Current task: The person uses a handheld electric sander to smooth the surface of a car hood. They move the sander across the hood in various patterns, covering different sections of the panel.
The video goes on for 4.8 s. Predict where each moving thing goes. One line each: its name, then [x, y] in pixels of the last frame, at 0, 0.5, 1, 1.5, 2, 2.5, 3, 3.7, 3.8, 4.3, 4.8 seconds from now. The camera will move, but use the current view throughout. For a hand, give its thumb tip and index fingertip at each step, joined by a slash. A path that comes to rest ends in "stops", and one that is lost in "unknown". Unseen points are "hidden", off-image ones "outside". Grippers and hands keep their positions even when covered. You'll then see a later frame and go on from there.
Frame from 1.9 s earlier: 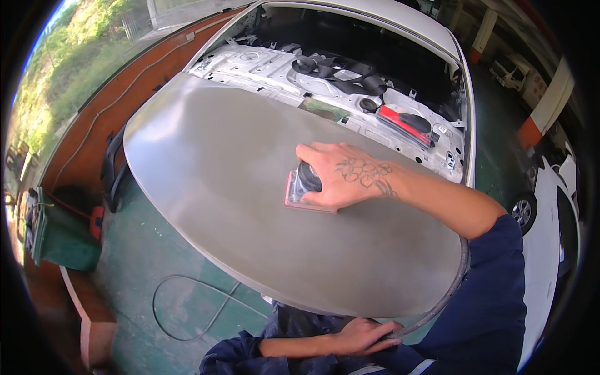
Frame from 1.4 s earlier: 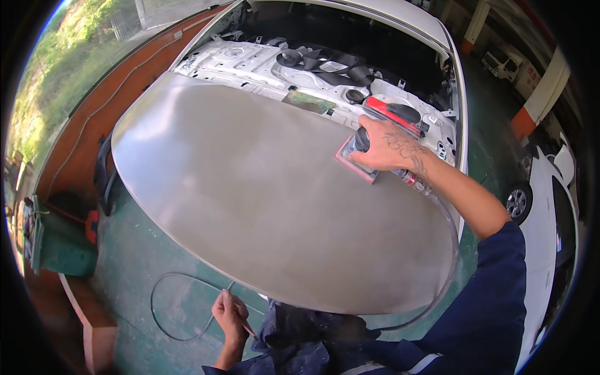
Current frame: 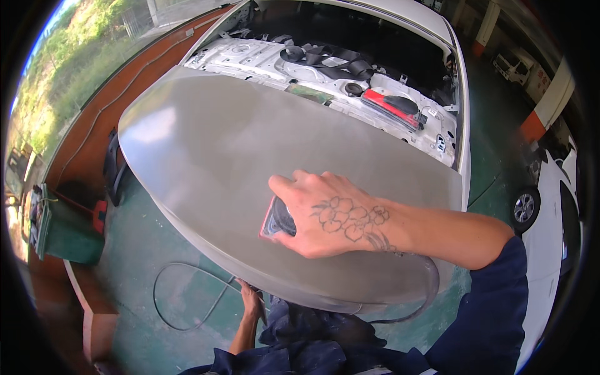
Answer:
pneumatic palm sander: [279, 218] [242, 254] [211, 237] [306, 227] [338, 204] [383, 260] [377, 277] [401, 284] [380, 273] [395, 222] [372, 314]
gray air hose: [427, 300] [406, 307] [386, 311] [390, 308] [406, 312] [344, 368] [312, 374] outside outside [345, 352] [292, 363]
red-backed sanding pad: [262, 309] [263, 309] [264, 305] [236, 310] hidden hidden hidden hidden hidden [239, 294] [247, 299]
gray primed trunk lid: [281, 173] [284, 180] [286, 178] [295, 183] stops
left hand: [236, 278]/[255, 284] [241, 277]/[257, 279] [246, 271]/[264, 274] [218, 271]/[229, 281] [264, 286]/[267, 299] [265, 302]/[259, 302] [236, 297]/[233, 296] [216, 284]/[216, 283] [220, 283]/[220, 282] [254, 302]/[255, 297] [291, 280]/[304, 297]
right hand: [290, 223]/[300, 190] [250, 260]/[260, 227] [226, 240]/[233, 209] [307, 239]/[314, 214] [333, 222]/[345, 204] [368, 263]/[393, 254] [366, 277]/[392, 277] [388, 282]/[412, 285] [370, 277]/[398, 277] [391, 220]/[418, 219] [377, 311]/[384, 284]

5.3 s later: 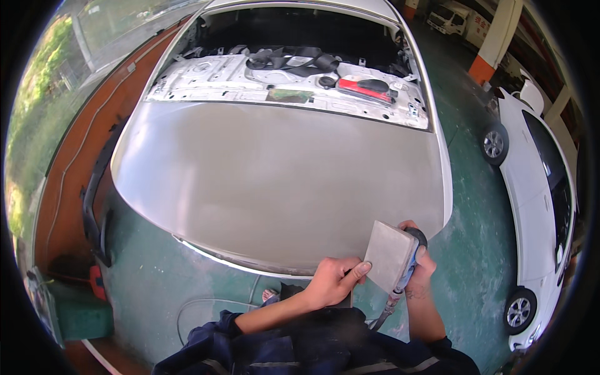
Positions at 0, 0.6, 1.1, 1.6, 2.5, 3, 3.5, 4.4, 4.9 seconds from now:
pneumatic palm sander: [405, 257] [434, 250] [412, 244] [354, 231] [191, 182] [300, 171] [209, 143] [249, 119] [238, 106]
gray air hose: [379, 322] [434, 315] [426, 317] hidden hidden [291, 299] [229, 279] [270, 240] [265, 228]
worn gray sandpaper sheet: [387, 256] [283, 136] [317, 98] stops
red-backed sanding pad: [341, 300] [253, 192] [317, 184] [321, 237] [186, 181] [289, 178] [201, 150] [243, 127] [233, 116]
left hand: [367, 264]/[357, 282] [266, 141]/[268, 168] [290, 138]/[333, 137] [289, 187]/[336, 171] [136, 206]/[143, 195] [137, 203]/[132, 186] [136, 205]/[131, 188] [145, 245]/[140, 239] [192, 299]/[194, 304]
right hand: [420, 249]/[397, 231] [438, 257]/[435, 236] [415, 256]/[427, 234] [345, 246]/[364, 211] [196, 188]/[207, 174] [293, 166]/[318, 157] [208, 149]/[225, 134] [239, 116]/[263, 101] [233, 104]/[257, 91]

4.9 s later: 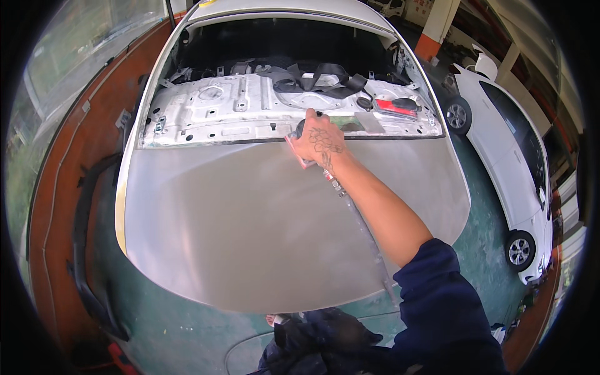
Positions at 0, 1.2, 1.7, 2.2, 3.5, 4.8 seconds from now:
pneumatic palm sander: [299, 142] [360, 153] [341, 135] [421, 148] [267, 149] [178, 152]
gray air hose: [378, 258] [430, 255] [409, 244] [441, 245] [322, 287] [300, 306]
red-backed sanding pad: [294, 153] [355, 164] [335, 144] [412, 152] [259, 157] hidden
left hand: [260, 349]/[260, 353] [275, 327]/[275, 330] [338, 305]/[335, 298] [317, 308]/[320, 305] [308, 352]/[296, 360] [306, 353]/[310, 351]
right hand: [296, 140]/[317, 122] [357, 156]/[372, 139] [341, 142]/[355, 126] [417, 146]/[433, 136] [254, 144]/[284, 127] [172, 160]/[190, 138]

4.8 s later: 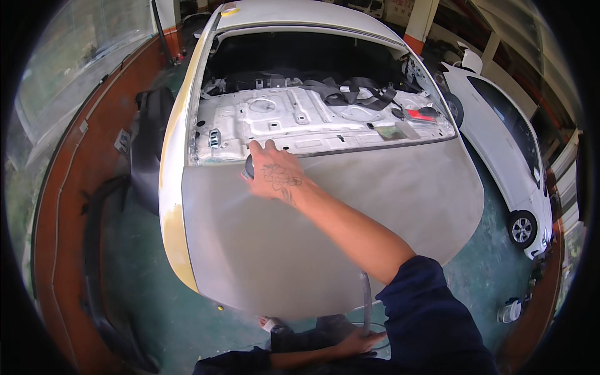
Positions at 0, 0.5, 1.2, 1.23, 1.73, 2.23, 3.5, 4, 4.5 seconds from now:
pneumatic palm sander: [250, 168] [351, 156] [222, 179] [219, 187] [189, 181] [186, 180] [172, 159] [171, 196] [171, 183]
gray air hose: [367, 300] [415, 265] [370, 281] [371, 281] [342, 272] [346, 267] [323, 248] [308, 336] [173, 307]
red-backed sanding pad: hidden [345, 166] [216, 184] [212, 191] hidden hidden hidden [167, 199] [168, 185]
left hand: [382, 340]/[384, 338] [397, 328]/[378, 340] [375, 323]/[359, 339] [375, 325]/[358, 340] [352, 312]/[341, 332] [355, 314]/[351, 329] [334, 323]/[330, 334] [245, 363]/[254, 364] [152, 330]/[162, 330]
right hand: [246, 177]/[261, 152] [343, 156]/[356, 134] [225, 192]/[228, 166] [222, 199]/[224, 173] [192, 193]/[191, 168] [190, 190]/[187, 167] [175, 165]/[178, 146] [170, 205]/[172, 184] [171, 191]/[173, 172]

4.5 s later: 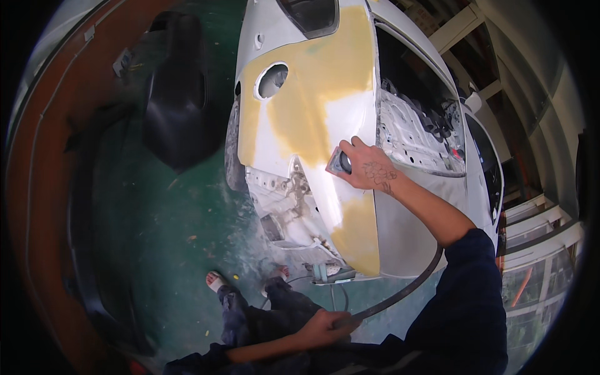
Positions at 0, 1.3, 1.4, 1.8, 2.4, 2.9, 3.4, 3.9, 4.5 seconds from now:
pneumatic palm sander: [341, 162] [350, 179] [351, 177] [332, 114] [345, 134] [366, 166] [363, 137] [348, 119] [321, 164]
gray air hose: [411, 287] [424, 295] [426, 292] [401, 257] [417, 274] [431, 294] [425, 275] [410, 263] [413, 284]
red-backed sanding pad: [332, 162] [340, 177] [340, 175] [325, 120] [338, 138] [356, 168] [356, 139] [340, 122] [312, 166]
left hand: [355, 327]/[357, 322] [355, 327]/[357, 321] [356, 327]/[358, 321] [353, 315]/[354, 309] [355, 322]/[355, 318] [359, 330]/[356, 326] [356, 324]/[355, 320] [353, 319]/[348, 318] [356, 328]/[348, 328]
right hand: [340, 172]/[348, 152] [352, 187]/[358, 163] [352, 186]/[358, 163] [330, 124]/[339, 105] [344, 144]/[352, 124] [364, 176]/[372, 153] [364, 142]/[372, 123] [346, 128]/[358, 109] [326, 178]/[329, 157]

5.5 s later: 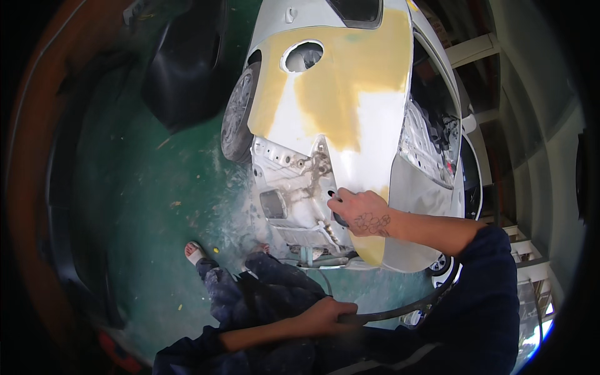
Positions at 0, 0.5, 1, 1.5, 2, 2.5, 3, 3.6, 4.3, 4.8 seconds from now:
pneumatic palm sander: [339, 214] [352, 209] [391, 152] [400, 241] [384, 211] [389, 189] [383, 224] [380, 222] [376, 219] [399, 203]
gray air hose: [414, 307] [410, 316] [402, 298] [407, 343] [402, 334] [413, 311] [429, 304] [431, 298] [424, 297] [416, 296]
red-backed sanding pad: [342, 185] [343, 203] [382, 149] [390, 240] [375, 204] [379, 183] [372, 223] [370, 224] [369, 218] [393, 201]
left hand: [356, 326]/[349, 321] [356, 332]/[344, 329] [351, 330]/[343, 328] [347, 344]/[341, 339] [352, 347]/[338, 343] [374, 335]/[360, 336] [392, 327]/[384, 326] [392, 320]/[386, 320] [386, 321]/[379, 321] [383, 321]/[378, 320]
right hand: [351, 217]/[340, 204] [353, 224]/[355, 202] [386, 167]/[399, 151] [394, 247]/[408, 235] [380, 223]/[395, 207] [386, 201]/[397, 185] [381, 234]/[389, 215] [377, 231]/[386, 213] [375, 230]/[383, 210] [395, 213]/[403, 196]

